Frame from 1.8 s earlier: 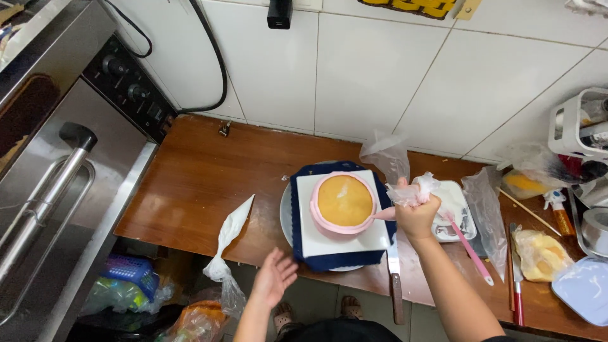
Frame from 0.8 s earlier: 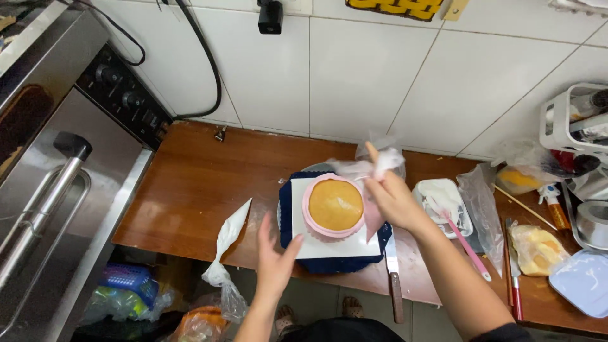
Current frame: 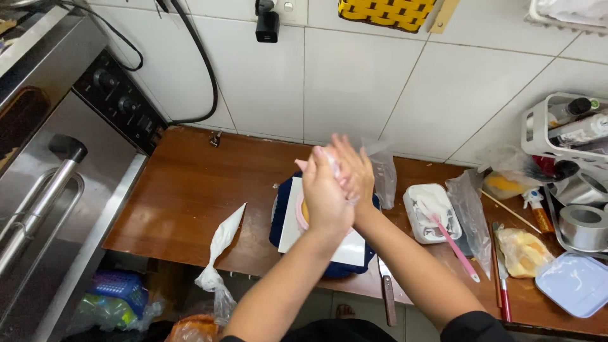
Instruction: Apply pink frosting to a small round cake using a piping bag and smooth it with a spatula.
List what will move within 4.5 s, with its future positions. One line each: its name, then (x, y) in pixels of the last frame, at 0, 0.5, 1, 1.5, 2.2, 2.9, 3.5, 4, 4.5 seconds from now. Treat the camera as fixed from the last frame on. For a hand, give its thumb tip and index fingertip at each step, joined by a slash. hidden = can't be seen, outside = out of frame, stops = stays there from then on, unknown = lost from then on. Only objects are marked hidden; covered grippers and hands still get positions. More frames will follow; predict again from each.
pink frosting piping bag: (333, 169) (349, 180) (404, 186) (395, 187) (395, 191) (396, 184) (396, 174) (390, 163) (383, 157)
turntable with round cake on board and blue cloth: (318, 228) (318, 228) (318, 228) (318, 228) (324, 217) (325, 218) (326, 217) stops
left hand: (309, 146)/(329, 162) (367, 184)/(390, 196) (473, 322)/(463, 276) (324, 288)/(319, 279) (320, 280)/(322, 274) (318, 277)/(318, 276) (284, 264)/(281, 256) (275, 254)/(288, 257) (274, 258)/(284, 262)
right hand: (325, 169)/(327, 144) (350, 162)/(352, 135) (375, 165)/(361, 164) (375, 169)/(362, 200) (373, 180)/(361, 199) (376, 182)/(363, 213) (372, 179)/(363, 204) (368, 177)/(360, 205) (364, 176)/(362, 198)

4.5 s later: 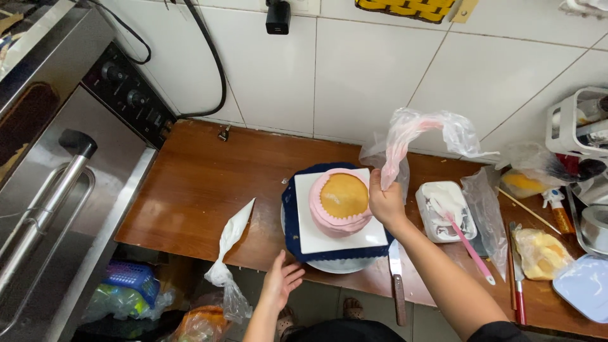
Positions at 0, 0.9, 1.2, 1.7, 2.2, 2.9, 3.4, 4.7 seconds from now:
pink frosting piping bag: (395, 154) (383, 157) (374, 160) (385, 146) (364, 158) (319, 153) (352, 127) (318, 128)
left hand: (280, 253)/(290, 258) (273, 254)/(283, 258) (277, 256)/(287, 259) (281, 251)/(296, 251) (290, 259)/(307, 262) (311, 211)/(289, 190) (348, 151)/(352, 137) (310, 98)/(328, 111)
right hand: (375, 173)/(371, 196) (372, 176)/(374, 193) (366, 175)/(372, 192) (364, 175)/(353, 179) (345, 179)/(347, 203) (324, 180)/(340, 188) (343, 153)/(340, 152) (326, 180)/(317, 182)

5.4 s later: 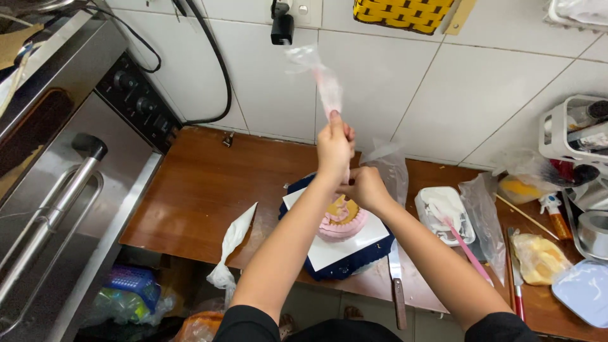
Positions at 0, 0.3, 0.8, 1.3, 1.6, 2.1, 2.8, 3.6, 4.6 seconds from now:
pink frosting piping bag: (334, 128) (346, 130) (390, 154) (406, 168) (414, 175) (439, 194) (247, 163) (227, 179) (227, 179)
metal spatula with wooden handle: (396, 277) (396, 277) (396, 277) (396, 277) (396, 277) (396, 277) (396, 277) (424, 289) (368, 281)
left hand: (331, 112)/(346, 133) (345, 116)/(358, 141) (395, 154)/(401, 183) (413, 173)/(410, 196) (421, 181)/(412, 201) (444, 207)/(425, 217) (246, 176)/(245, 171) (282, 244)/(278, 240) (300, 262)/(305, 260)
right hand: (330, 191)/(342, 194) (346, 189)/(350, 189) (345, 190)/(352, 186) (342, 202)/(352, 197) (346, 200)/(352, 197) (351, 197)/(355, 190) (392, 273)/(415, 254) (419, 338)/(428, 336) (406, 314)/(406, 323)

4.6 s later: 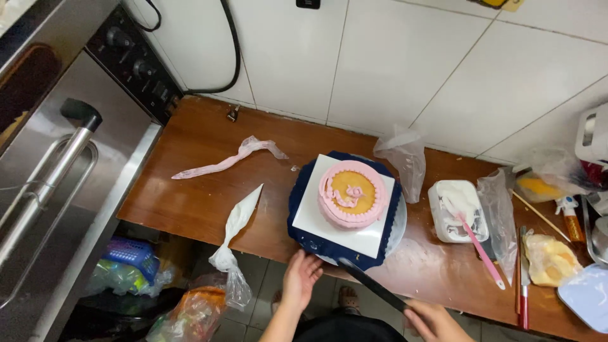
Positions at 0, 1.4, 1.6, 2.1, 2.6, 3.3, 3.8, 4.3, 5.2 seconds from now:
metal spatula with wooden handle: (389, 297) (300, 313) (327, 310) (326, 320) (288, 221) (279, 224) (275, 235) (278, 239) (295, 229)
left hand: (301, 253)/(306, 251) (265, 244)/(281, 242) (185, 243)/(216, 244) (327, 258)/(335, 263) (336, 265)/(339, 264) (315, 256)/(327, 255) (293, 246)/(325, 247) (276, 241)/(291, 244) (257, 233)/(276, 227)
right hand: (408, 314)/(407, 323) (338, 294)/(341, 311) (364, 303)/(363, 317) (379, 240)/(373, 226) (321, 209)/(328, 198) (328, 208)/(335, 200) (329, 222)/(333, 212) (329, 226)/(334, 225) (338, 216)/(340, 217)

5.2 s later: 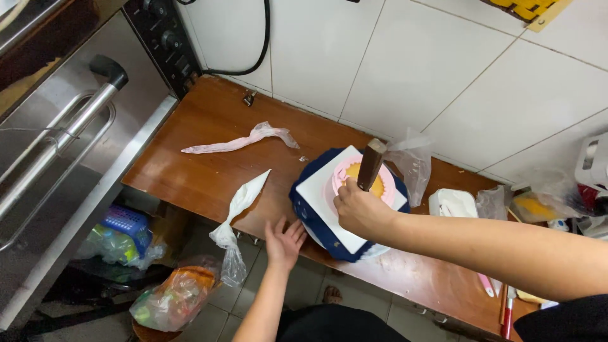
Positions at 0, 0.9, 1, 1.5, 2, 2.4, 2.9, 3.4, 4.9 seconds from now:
metal spatula with wooden handle: (366, 179) (371, 186) (370, 187) (371, 186) (371, 182) (429, 186) (397, 230) (387, 220) (411, 219)
left hand: (265, 217)/(283, 215) (271, 217)/(286, 222) (272, 211)/(297, 222) (256, 204)/(286, 207) (256, 210)/(281, 206) (273, 204)/(298, 207) (278, 216)/(307, 222) (275, 224)/(303, 226) (274, 228)/(296, 228)
right hand: (353, 205)/(354, 207) (360, 211)/(361, 213) (360, 212)/(362, 215) (361, 212)/(363, 213) (361, 203)/(363, 207) (404, 206)/(411, 216) (408, 249)/(400, 237) (393, 251)/(393, 230) (417, 246)/(417, 227)

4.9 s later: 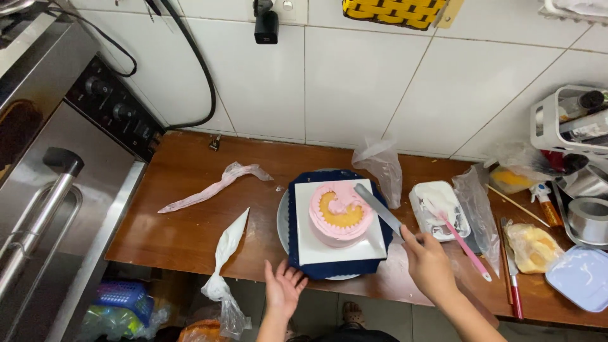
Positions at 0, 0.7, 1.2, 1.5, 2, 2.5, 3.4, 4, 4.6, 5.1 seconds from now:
metal spatula with wooden handle: (394, 223) (394, 226) (391, 225) (369, 239) (373, 236) (376, 237) (378, 235) (376, 235) (381, 237) (381, 238)
left hand: (265, 263)/(290, 256) (266, 263)/(292, 258) (270, 268)/(299, 267) (272, 267)/(303, 267) (263, 263)/(287, 258) (261, 265)/(286, 262) (278, 266)/(312, 271) (275, 263)/(313, 271) (277, 262)/(303, 272) (280, 266)/(319, 281)
right hand: (406, 249)/(402, 230) (405, 251)/(401, 234) (400, 247)/(397, 228) (379, 262)/(374, 244) (385, 260)/(380, 244) (388, 261)/(382, 245) (389, 256)/(385, 241) (384, 244)/(376, 230) (392, 254)/(388, 243) (391, 254)/(386, 240)

